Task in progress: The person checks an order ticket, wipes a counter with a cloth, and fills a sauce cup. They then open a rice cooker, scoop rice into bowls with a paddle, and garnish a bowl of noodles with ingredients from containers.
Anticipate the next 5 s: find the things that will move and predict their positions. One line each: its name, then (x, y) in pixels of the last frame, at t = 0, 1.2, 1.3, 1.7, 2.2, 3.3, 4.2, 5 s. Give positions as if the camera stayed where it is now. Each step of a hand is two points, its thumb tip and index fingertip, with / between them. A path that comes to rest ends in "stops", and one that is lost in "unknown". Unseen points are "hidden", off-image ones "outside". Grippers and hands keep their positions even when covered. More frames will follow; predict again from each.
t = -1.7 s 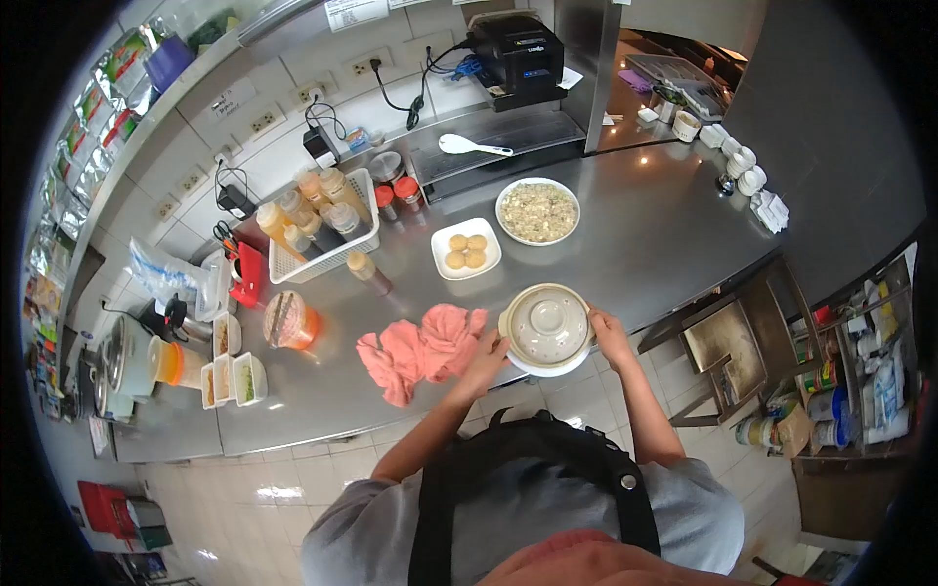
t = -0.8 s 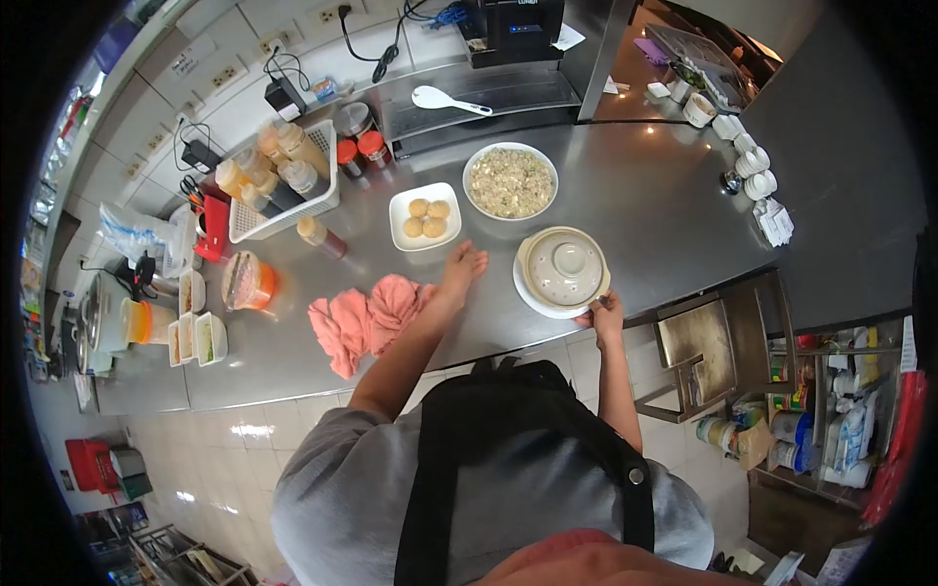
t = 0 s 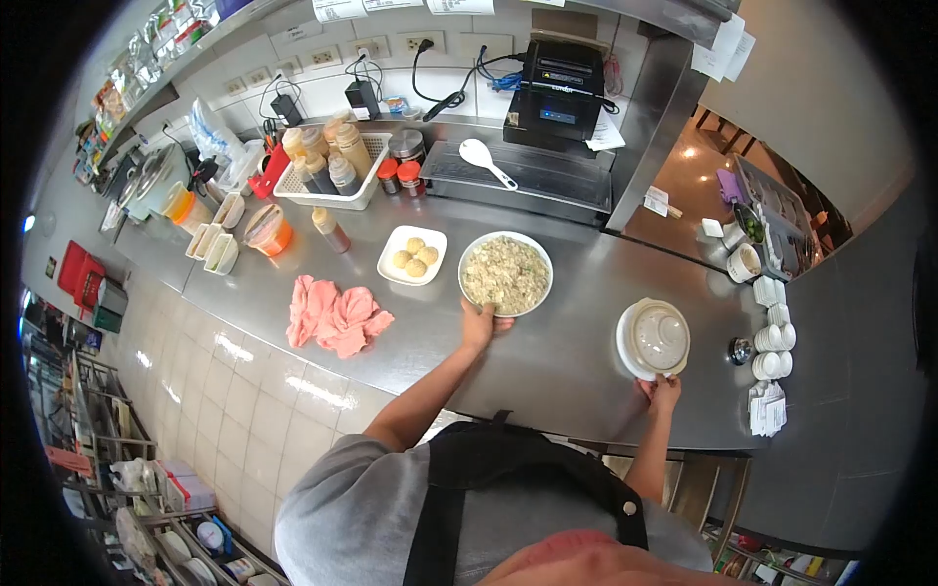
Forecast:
lidded beige clay pot on a white plate: (655, 338) (687, 271) (685, 267) (681, 230) (677, 201) (680, 187) stops
white bowl of fried rice: (504, 274) (604, 297) (603, 297) (625, 286) (648, 276) (679, 232) stops
left hand: (491, 303)/(473, 291) (595, 326)/(580, 308) (596, 325)/(580, 308) (620, 309)/(608, 295) (643, 293)/(637, 282) (665, 372)/(668, 363) (535, 447)/(536, 430) (537, 458)/(545, 436)
right hand: (659, 372)/(663, 370) (698, 297)/(697, 298) (697, 293)/(697, 294) (692, 252)/(695, 256) (684, 221)/(685, 223) (701, 294)/(694, 288) (576, 462)/(574, 447) (602, 458)/(605, 453)

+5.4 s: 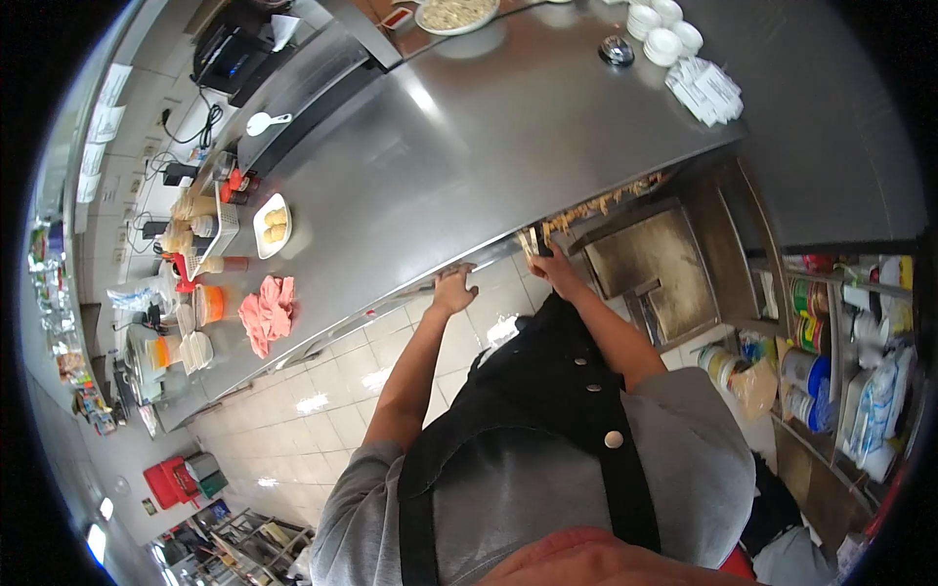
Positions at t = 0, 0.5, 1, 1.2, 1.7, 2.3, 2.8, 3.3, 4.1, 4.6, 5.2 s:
wooden clothespin: (529, 245) (522, 235) outside outside outside outside hidden hidden hidden hidden hidden
white order ticket: hidden hidden hidden hidden hidden (118, 137) (316, 122) (384, 197) (398, 183) stops
left hand: (477, 292)/(472, 266) (477, 279)/(465, 275) (461, 311)/(434, 280) (459, 367)/(421, 350) (276, 266)/(245, 273) (109, 155)/(110, 156) (324, 147)/(309, 130) (400, 213)/(385, 201) (417, 201)/(395, 192) stops
right hand: (530, 259)/(534, 251) (556, 250)/(547, 252) outside outside outside (530, 81)/(526, 74) (304, 61)/(291, 56) (150, 61)/(147, 64) (323, 138)/(316, 141) (429, 180)/(415, 185) (437, 165)/(419, 168)

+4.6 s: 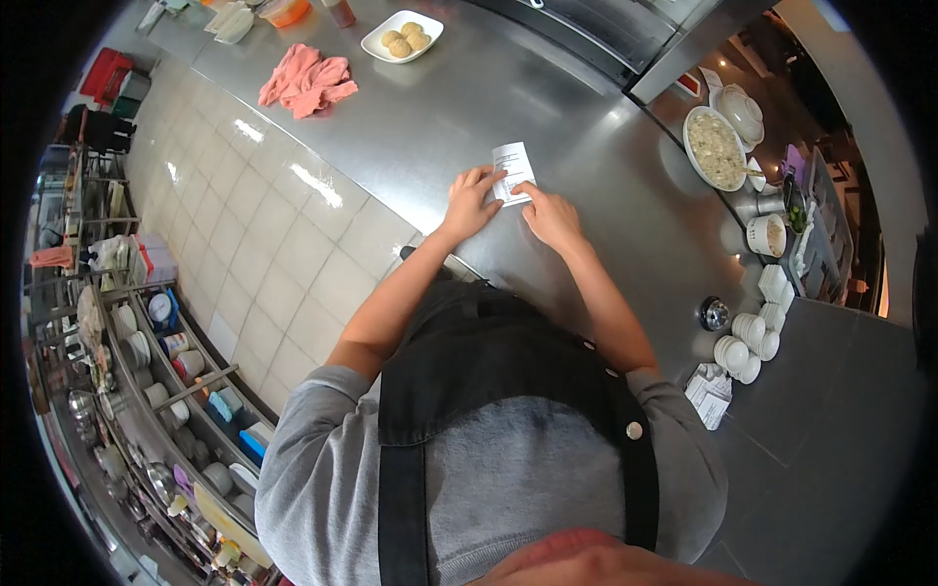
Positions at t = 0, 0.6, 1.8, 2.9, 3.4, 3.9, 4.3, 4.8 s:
white order ticket: (513, 173) (515, 174) (515, 173) (514, 175) (515, 176) outside hidden hidden
left hand: (500, 204)/(505, 173) (499, 204)/(504, 173) (499, 206)/(503, 173) (499, 202)/(503, 175) (498, 201)/(502, 176) (439, 174)/(438, 148) (412, 220)/(413, 199) (360, 210)/(367, 195)
right hand: (531, 208)/(519, 194) (549, 203)/(538, 184) (548, 212)/(540, 192) (535, 197)/(523, 184) (560, 193)/(552, 183) outside unknown

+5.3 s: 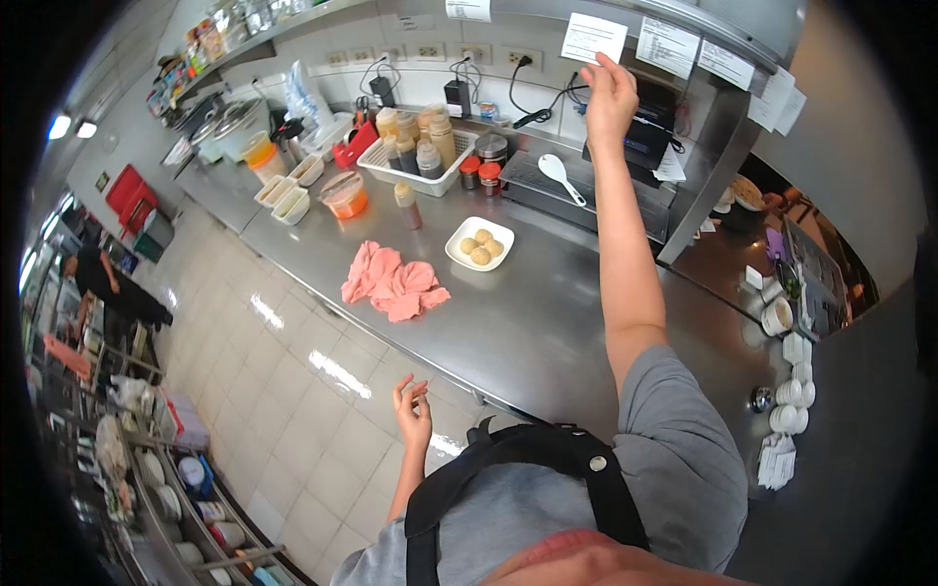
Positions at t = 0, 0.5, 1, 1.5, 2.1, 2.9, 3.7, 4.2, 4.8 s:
white order ticket: (594, 38) (614, 23) stops
white order ticket: (469, 9) (469, 9) (524, 25) (561, 18) stops
pink cloth: (412, 290) (412, 290) (412, 290) (412, 290) (414, 288) (468, 334) (488, 335) (487, 334) (465, 321)
small white sauce cup: hidden hidden hidden hidden hidden hidden hidden (789, 394) (707, 329)
left hand: (422, 396)/(426, 386) (406, 378)/(411, 367) (395, 384)/(399, 374) (414, 368)/(418, 359) (401, 471)/(396, 470) (451, 328)/(444, 310) (503, 342)/(497, 333) (502, 341)/(495, 332) (480, 332)/(475, 323)
right hand: (600, 65)/(594, 54) (535, 60)/(533, 43) (532, 54)/(525, 44) (562, 74)/(562, 56) (424, 325)/(420, 309) (511, 359)/(508, 353) (786, 394)/(789, 397) (791, 387)/(793, 390) (709, 341)/(712, 338)

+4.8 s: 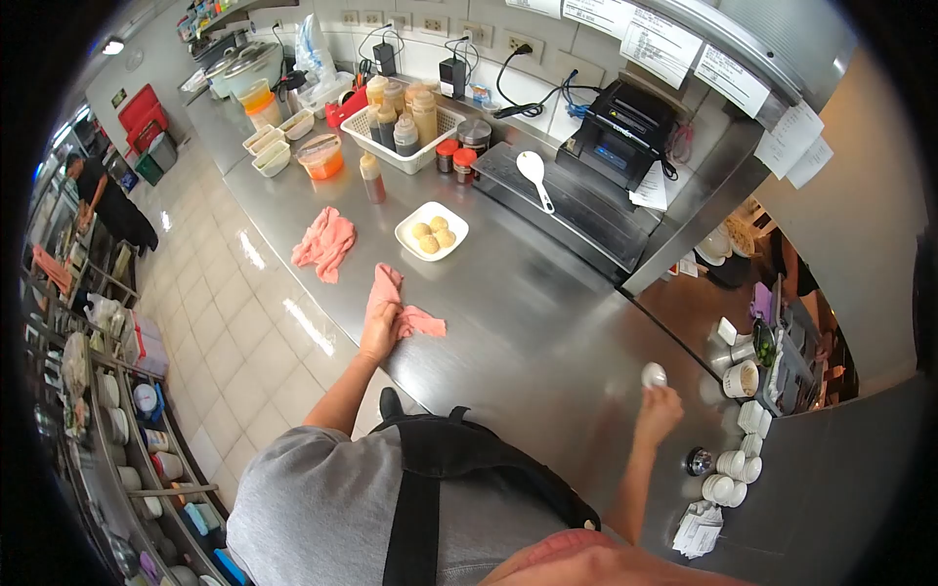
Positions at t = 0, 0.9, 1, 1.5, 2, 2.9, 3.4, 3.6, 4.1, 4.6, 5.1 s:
pink cloth: (396, 308) (345, 278) (345, 278) (345, 278) (345, 278) (356, 276) (356, 281) (355, 281) (356, 280) (345, 283) (345, 283)
small white sauce cup: (654, 377) (449, 292) stops
squeeze bottle of brown sauce: (395, 97) (395, 97) (395, 97) (398, 95) (374, 51) (475, 326) (493, 334) (494, 331) (493, 330) (470, 322) (367, 206)
left hand: (405, 323)/(401, 312) (374, 104)/(367, 90) (387, 96)/(377, 79) (400, 107)/(391, 84) (383, 46)/(370, 20) (367, 289)/(377, 267) (353, 301)/(362, 284) (353, 300)/(360, 285) (353, 299)/(360, 284) (373, 293)/(380, 269) (372, 219)/(379, 185)
right hand: (649, 392)/(654, 390) (427, 310)/(437, 294) (429, 316)/(442, 301) (450, 351)/(459, 343) (440, 278)/(447, 267) (462, 337)/(480, 293) (483, 340)/(475, 294) (485, 333)/(473, 291) (488, 328)/(474, 292) (460, 343)/(484, 302) (365, 252)/(403, 207)

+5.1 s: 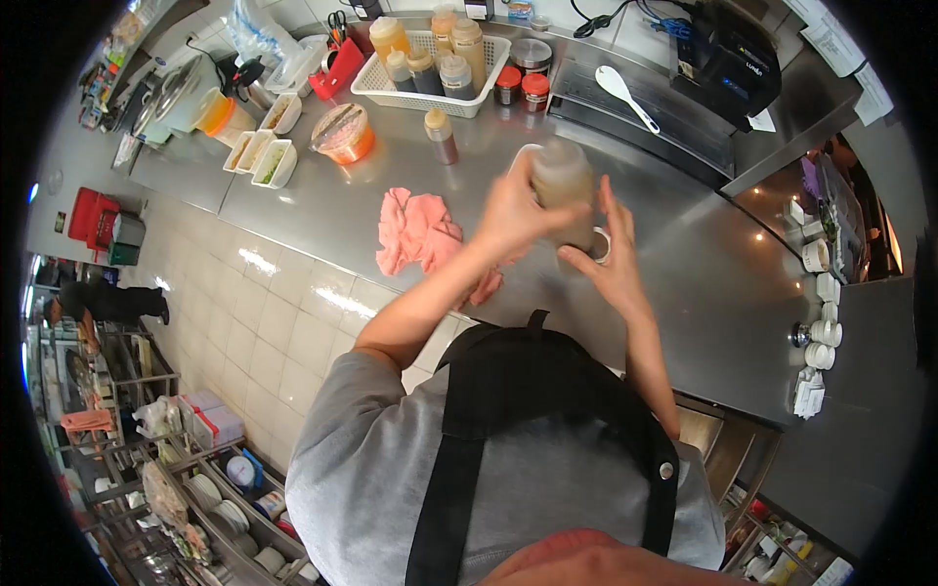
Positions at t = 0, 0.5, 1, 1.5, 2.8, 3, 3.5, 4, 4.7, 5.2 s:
pink cloth: (466, 272) (466, 272) (466, 272) (466, 272) (475, 265) (582, 255) (631, 295) (477, 262) (460, 254) (460, 254)
small white sauce cup: (596, 245) (596, 245) (597, 245) (611, 242) (749, 186) (750, 189) (750, 189) (750, 189) hidden hidden
squeeze bottle of brown sauce: (564, 193) (345, 41) (367, 63) (379, 57) (379, 57) hidden hidden hidden hidden hidden
left hand: (586, 212)/(552, 158) (358, 25)/(310, 31) (391, 63)/(352, 57) (359, 181)/(342, 166) (485, 261)/(467, 248) (609, 284)/(612, 277) (617, 331)/(635, 305) (403, 415)/(368, 395) (289, 367)/(281, 356) (321, 412)/(322, 409)
right hand: (566, 249)/(604, 183) (628, 279)/(648, 258) (588, 267)/(624, 239) (601, 255)/(629, 232) (737, 197)/(766, 195) (739, 234)/(764, 224) (638, 295)/(647, 268) (485, 260)/(494, 226) (304, 257)/(288, 241) (330, 219)/(320, 207)

